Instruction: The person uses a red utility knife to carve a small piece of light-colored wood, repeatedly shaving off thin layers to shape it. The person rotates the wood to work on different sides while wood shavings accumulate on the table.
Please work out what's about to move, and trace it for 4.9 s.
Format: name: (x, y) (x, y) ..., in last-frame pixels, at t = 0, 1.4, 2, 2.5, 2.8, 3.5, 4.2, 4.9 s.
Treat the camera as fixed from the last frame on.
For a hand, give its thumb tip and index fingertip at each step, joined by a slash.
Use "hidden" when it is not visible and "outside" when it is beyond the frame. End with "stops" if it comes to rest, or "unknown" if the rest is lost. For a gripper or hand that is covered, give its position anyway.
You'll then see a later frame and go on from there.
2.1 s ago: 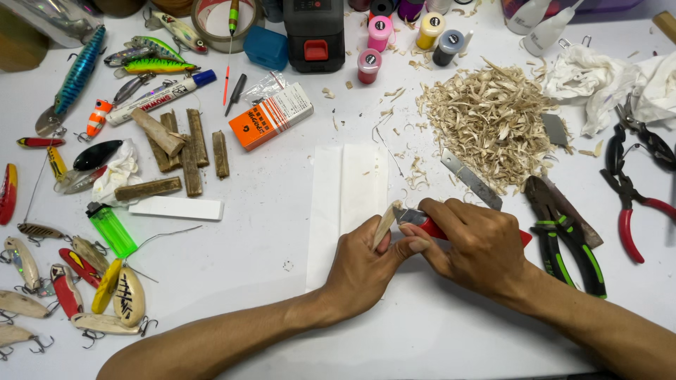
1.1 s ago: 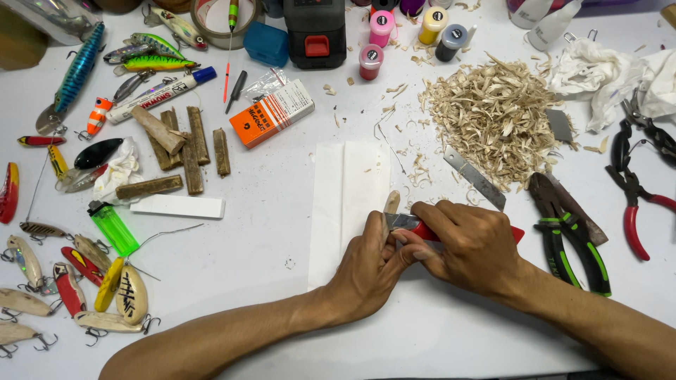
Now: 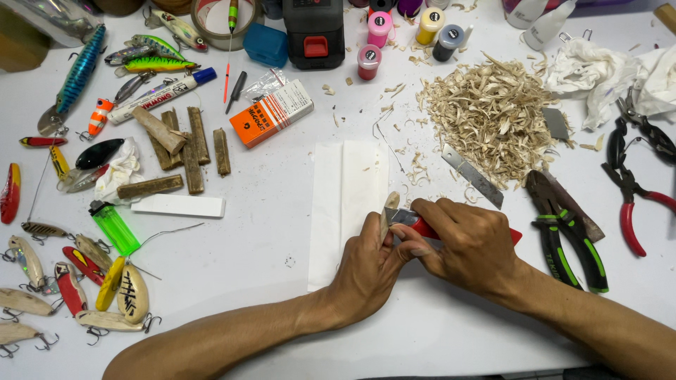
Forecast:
red utility knife: (427, 226) (453, 190) (428, 228) (425, 226) (425, 226) (424, 227) (424, 225) (456, 203)
left hand: (419, 241)/(386, 245) (397, 221)/(392, 240) (395, 249)/(393, 231) (411, 239)/(391, 240) (409, 235)/(395, 234) (407, 233)/(391, 239) (407, 231)/(383, 243) (395, 231)/(389, 242)
right hand: (396, 238)/(423, 222) (440, 194)/(447, 153) (399, 232)/(417, 215) (399, 229)/(415, 214) (398, 228)/(415, 215) (398, 225)/(410, 211) (399, 222)/(409, 205) (424, 204)/(427, 185)

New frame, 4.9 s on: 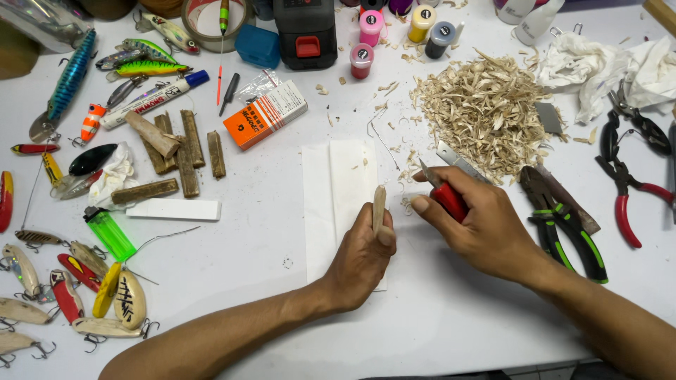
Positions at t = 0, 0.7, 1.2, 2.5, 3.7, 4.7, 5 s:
small light-colored wood piece: (378, 209) (402, 210) (406, 216) (395, 212) (392, 212) (393, 218) (394, 219)
red utility knife: (449, 199) (441, 188) (450, 186) (435, 226) (433, 222) (438, 223) (451, 211)
left hand: (388, 229)/(383, 240) (410, 229)/(406, 236) (401, 227)/(428, 230) (422, 265)/(419, 218) (412, 243)/(390, 241) (418, 243)/(391, 247) (429, 244)/(387, 247)
right hand: (417, 202)/(419, 182) (400, 194)/(407, 202) (408, 185)/(415, 203) (409, 234)/(424, 214) (404, 227)/(436, 220) (406, 227)/(441, 221) (420, 213)/(450, 209)

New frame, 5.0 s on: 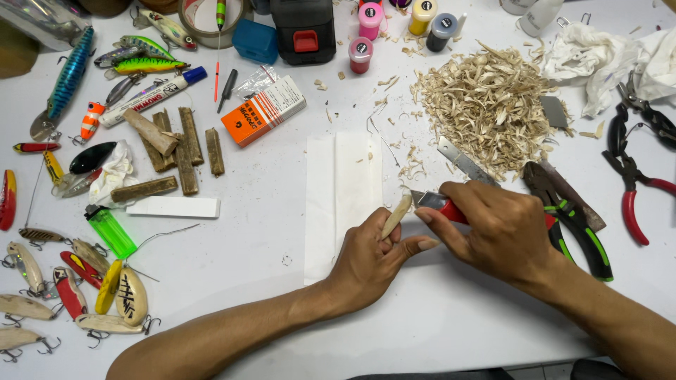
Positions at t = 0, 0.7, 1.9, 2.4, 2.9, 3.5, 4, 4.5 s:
red utility knife: (453, 209) (444, 217) (462, 208) (443, 219) (435, 219) stops
left hand: (430, 243)/(388, 245) (431, 244)/(387, 243) (435, 242)/(380, 245) (400, 221)/(397, 235) (393, 230)/(400, 238) (396, 234)/(410, 228) (408, 227)/(407, 226) (408, 228)/(405, 226)
right hand: (421, 211)/(451, 207) (413, 220)/(444, 214) (431, 206)/(458, 201) (412, 226)/(436, 209) (413, 223)/(422, 203) stops

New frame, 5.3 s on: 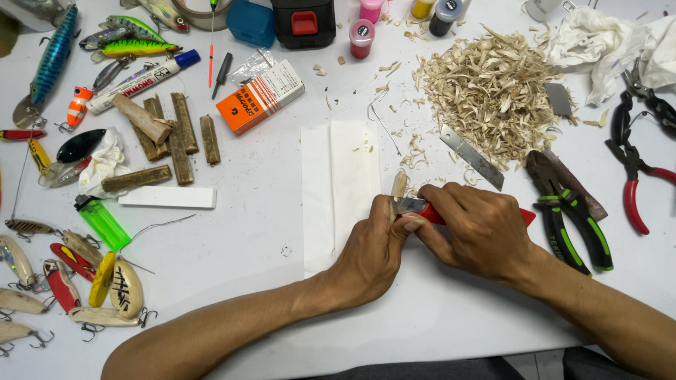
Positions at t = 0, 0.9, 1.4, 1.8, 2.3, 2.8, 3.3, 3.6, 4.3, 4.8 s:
small light-colored wood piece: (397, 193) (396, 200) (392, 202) (388, 198) (394, 202) (396, 203) (396, 204) (392, 205) (383, 192) (389, 193)
red utility knife: (433, 211) (436, 211) (435, 210) (453, 195) (437, 210) (438, 213) (438, 216) (454, 195) (478, 181) (432, 208)
left hand: (407, 217)/(398, 224) (409, 214)/(396, 227) (409, 209)/(393, 230) (418, 203)/(397, 220) (425, 219)/(407, 224) (419, 222)/(402, 223) (420, 225)/(398, 227) (419, 226)/(402, 198) (423, 230)/(390, 220) (428, 241)/(392, 221)
right hand: (412, 218)/(424, 196) (411, 212)/(424, 193) (410, 206)/(425, 190) (426, 191)/(439, 176) (414, 215)/(424, 193) (409, 217)/(426, 192) (408, 218)/(429, 192) (423, 190)/(446, 179) (457, 186)/(459, 146) (407, 212)/(419, 190)

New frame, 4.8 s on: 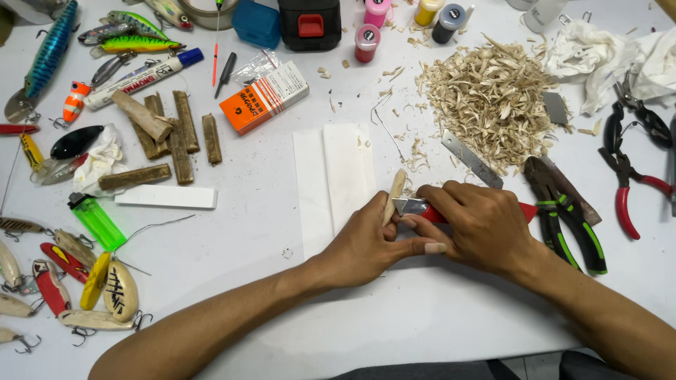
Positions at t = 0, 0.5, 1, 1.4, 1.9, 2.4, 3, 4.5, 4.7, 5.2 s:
small light-colored wood piece: (394, 195) (398, 199) (400, 202) (401, 204) (405, 205) (403, 197) (415, 215) (458, 146) (455, 155) (438, 159)
red utility knife: (435, 211) (438, 212) (440, 210) (446, 209) (484, 181) (492, 188) (486, 203) (544, 118) (537, 124) (519, 131)
left hand: (432, 243)/(396, 224) (433, 238)/(399, 229) (433, 235)/(397, 233) (436, 235)/(398, 236) (444, 240)/(395, 237) (414, 209)/(388, 227) (430, 230)/(413, 231) (435, 168)/(441, 179) (433, 180)/(450, 174) (444, 190)/(446, 180)
right hand: (410, 215)/(423, 193) (414, 219)/(425, 196) (416, 219)/(430, 194) (421, 215)/(435, 192) (458, 181)/(476, 130) (467, 185)/(473, 160) (453, 203)/(456, 173) (493, 105)/(477, 122) (489, 114)/(469, 125) (475, 120)/(453, 131)

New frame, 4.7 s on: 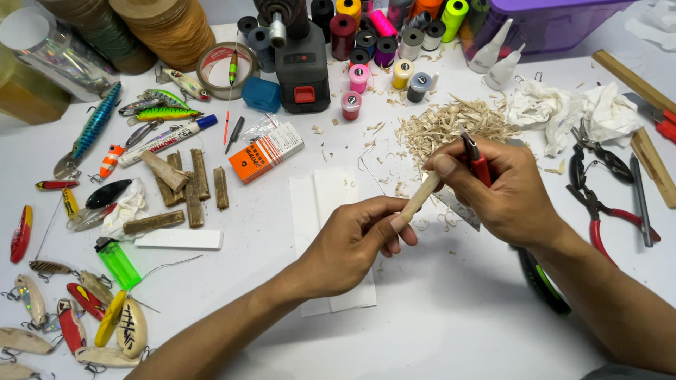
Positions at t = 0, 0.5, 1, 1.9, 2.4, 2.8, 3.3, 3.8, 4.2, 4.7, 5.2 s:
small light-colored wood piece: (419, 195) (407, 199) (377, 190) (387, 182) (381, 189) (376, 189) (407, 216) (416, 213) (411, 208) (393, 210) (410, 214)
red utility knife: (481, 169) (468, 175) (443, 201) (463, 186) (444, 205) (451, 186) (463, 184) (463, 181) (458, 181) (462, 214) (451, 237)
left hand: (402, 217)/(420, 212) (413, 225)/(417, 217) (398, 205)/(399, 201) (365, 184)/(377, 172) (377, 194)/(387, 187) (367, 189)/(391, 170) (380, 196)/(416, 201) (388, 204)/(421, 211) (408, 224)/(418, 213) (397, 221)/(395, 179) (416, 247)/(417, 179)
right hand: (440, 162)/(429, 171) (431, 167)/(418, 176) (399, 223)/(396, 189) (416, 191)/(412, 194) (399, 210)/(396, 213) (448, 186)/(416, 187) (424, 179)/(419, 193) (426, 174)/(413, 184) (422, 178)/(409, 185) (440, 216)/(432, 204) (426, 244)/(430, 222)

